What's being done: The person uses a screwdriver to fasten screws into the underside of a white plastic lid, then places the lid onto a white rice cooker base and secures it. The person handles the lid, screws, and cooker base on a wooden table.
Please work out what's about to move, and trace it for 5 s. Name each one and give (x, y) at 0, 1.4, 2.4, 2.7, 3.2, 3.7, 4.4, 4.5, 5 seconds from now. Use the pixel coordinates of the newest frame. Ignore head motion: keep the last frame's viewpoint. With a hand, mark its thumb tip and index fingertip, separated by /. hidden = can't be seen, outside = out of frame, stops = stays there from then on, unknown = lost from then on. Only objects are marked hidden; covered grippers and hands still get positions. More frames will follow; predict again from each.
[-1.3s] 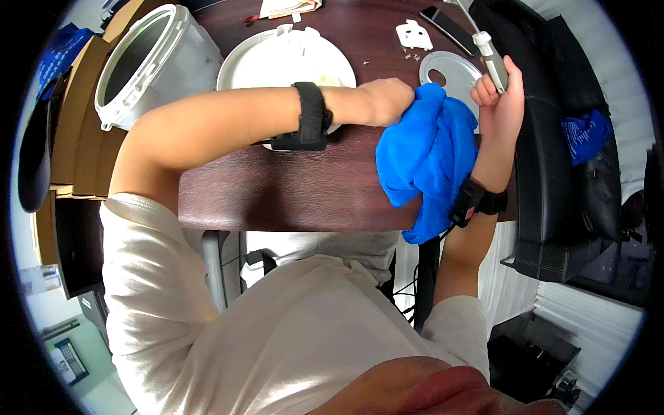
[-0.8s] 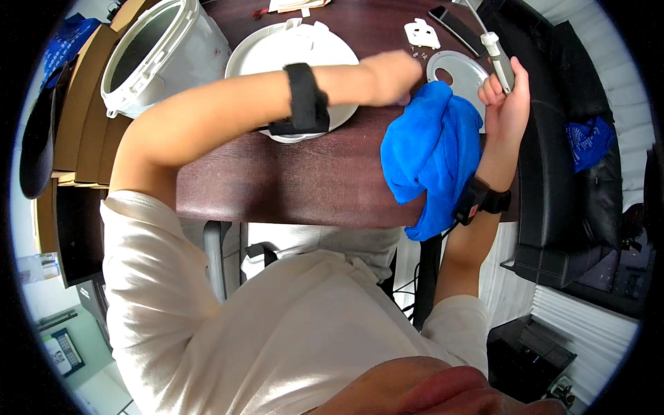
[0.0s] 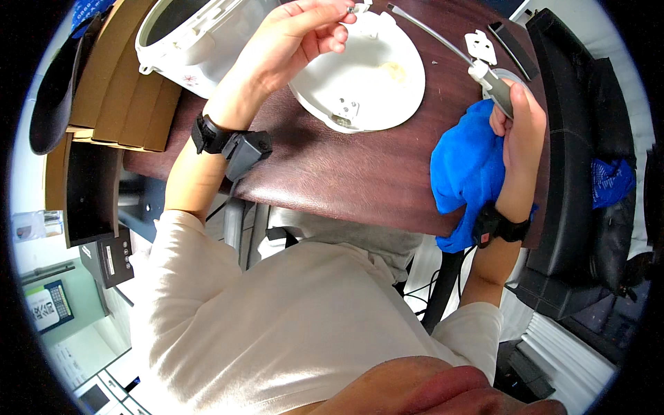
gray-handled screwdriver: (479, 72) (455, 90) (455, 89) (453, 91) (454, 91) (454, 92) (452, 92) (448, 93) (426, 112)
small metal screw: (351, 9) (351, 40) stops
left hand: (333, 7)/(348, 9) (340, 39)/(352, 35) (334, 37)/(346, 32) stops
right hand: (516, 80)/(491, 79) (493, 97)/(474, 101) (493, 97)/(473, 100) (491, 97)/(470, 101) (492, 99)/(472, 101) (492, 100)/(473, 102) (491, 99)/(471, 102) (485, 102)/(467, 107) (427, 143)/(429, 143)

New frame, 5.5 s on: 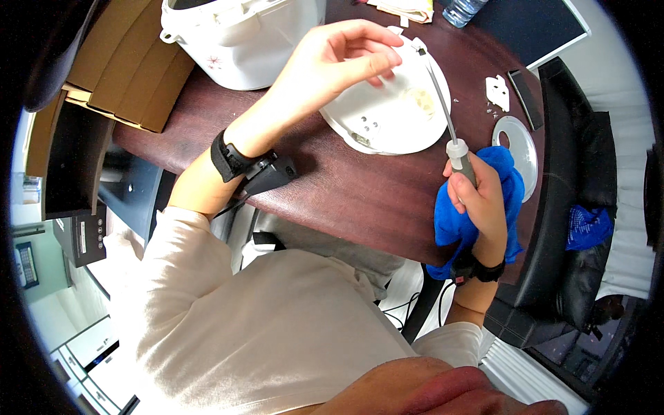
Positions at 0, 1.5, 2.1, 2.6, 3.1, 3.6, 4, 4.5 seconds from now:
gray-handled screwdriver: (455, 145) (485, 131) (485, 135) (489, 135) (489, 136) (500, 165) (455, 204) (461, 197)
small metal screw: (417, 48) (453, 46) (434, 57) (438, 58) (440, 57) (417, 116) (398, 158) (404, 147)
left hand: (388, 58)/(398, 42) (362, 35)/(372, 23) (372, 37)/(384, 25) (375, 38)/(388, 24) (381, 44)/(394, 25) (375, 37)/(386, 22) (372, 33)/(385, 26) (367, 33)/(380, 26)
right hand: (448, 173)/(448, 177) (479, 154)/(483, 159) (484, 158)/(495, 158) (488, 158)/(502, 157) (487, 161)/(502, 160) (503, 182)/(510, 187) (464, 224)/(477, 222) (470, 215)/(484, 216)

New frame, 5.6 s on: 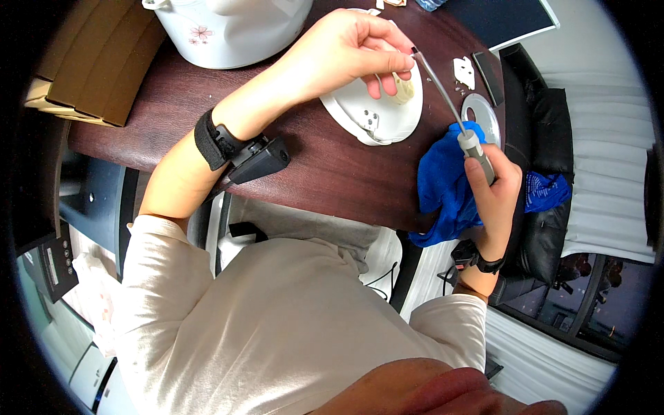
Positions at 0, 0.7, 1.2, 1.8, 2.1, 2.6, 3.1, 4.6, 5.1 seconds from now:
gray-handled screwdriver: (466, 136) (471, 143) (471, 143) (444, 149) (459, 136) (464, 103) (490, 119) (464, 142) (471, 141)
white plastic cooker lid: (373, 87) (373, 87) (373, 87) (373, 87) (373, 87) (370, 85) (387, 85) (398, 93) (401, 93)
small metal screw: (412, 53) (413, 52) (414, 54) (410, 60) (421, 48) (419, 51) (417, 55) (430, 57) (433, 58)
left hand: (409, 61)/(413, 59) (405, 51)/(415, 54) (405, 55)/(416, 56) (407, 63)/(424, 60) (384, 22)/outside (343, 33)/(332, 19) (373, 24)/(383, 14) (393, 38)/(402, 17) (396, 42)/(407, 20)
right hand: (466, 158)/(470, 155) (471, 166)/(476, 161) (468, 165)/(473, 160) (434, 172)/(439, 172) (453, 158)/(453, 151) (470, 119)/(475, 104) (494, 141)/(504, 122) (478, 150)/(443, 167) (497, 146)/(449, 158)

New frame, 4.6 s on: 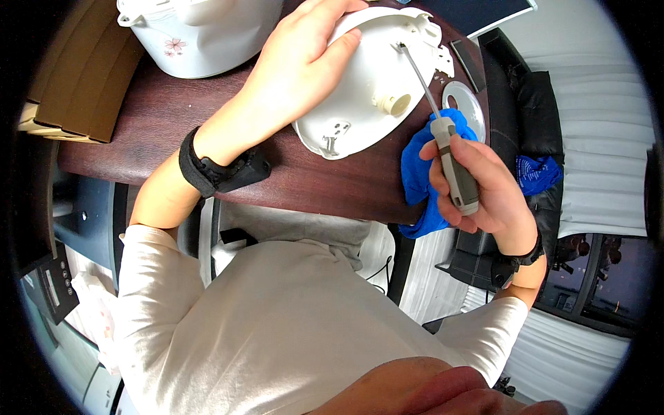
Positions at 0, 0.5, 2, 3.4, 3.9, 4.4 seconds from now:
gray-handled screwdriver: (442, 127) (449, 125) (469, 103) (461, 104) (432, 122) (419, 128)
white plastic cooker lid: (367, 83) (370, 83) (368, 81) (359, 98) (348, 105) (347, 107)
small metal screw: (399, 46) (403, 46) (400, 43) (401, 34) (378, 50) (364, 60)
left hand: (361, 30)/(368, 9) (363, 33)/(373, 11) (357, 29)/(367, 8) (347, 37)/(350, 26) (343, 52)/(344, 26) (364, 63)/(359, 56)
right hand: (457, 134)/(423, 154) (476, 128)/(429, 145) (474, 125)/(482, 102) (462, 124)/(472, 106) (434, 139)/(429, 128) (423, 147)/(416, 134)

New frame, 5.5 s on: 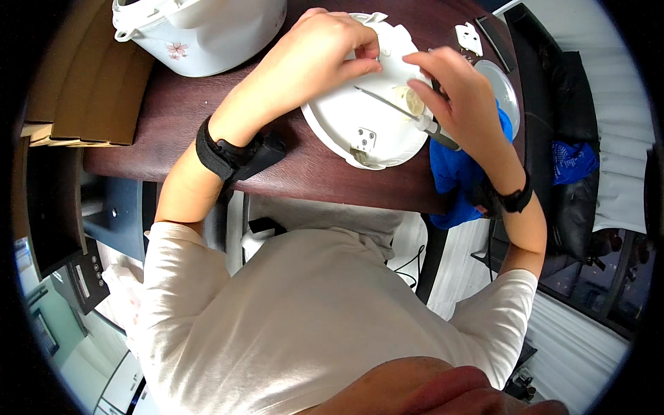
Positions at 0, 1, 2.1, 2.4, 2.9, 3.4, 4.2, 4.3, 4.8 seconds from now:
left hand: (380, 66)/(369, 53) (373, 42)/(375, 20) (345, 29)/(348, 9) (346, 30)/(348, 10) (347, 30)/(349, 11) (349, 32)/(350, 10) stops
right hand: (415, 89)/(411, 66) (394, 45)/(394, 42) (385, 43)/(385, 53) (385, 47)/(388, 50) (387, 47)/(392, 51) (388, 50)/(385, 41) (384, 49)/(386, 42) (385, 48)/(387, 42) (383, 48)/(397, 48)

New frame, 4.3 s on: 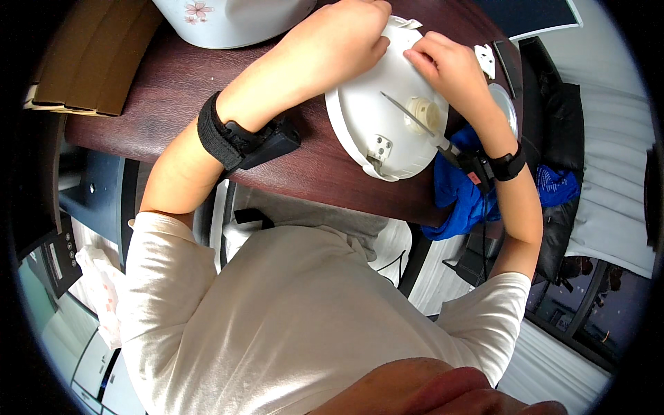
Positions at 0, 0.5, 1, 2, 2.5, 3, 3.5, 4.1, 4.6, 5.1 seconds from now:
small metal screw: hidden hidden hidden hidden (482, 49) (437, 52) (412, 58) (414, 62) stops
left hand: (389, 38)/(393, 12) (386, 38)/(391, 13) (381, 35)/(385, 12) (380, 35)/(386, 14) (381, 38)/(381, 20) (388, 38)/(390, 15) stops
right hand: (411, 55)/(414, 50) (411, 55)/(423, 58) (489, 73)/(491, 68) (486, 60)/(486, 58) (485, 48)/(483, 53) (437, 50)/(445, 70) (413, 57)/(421, 65) (419, 68)/(421, 65) (422, 64)/(427, 64) (423, 62)/(426, 58)

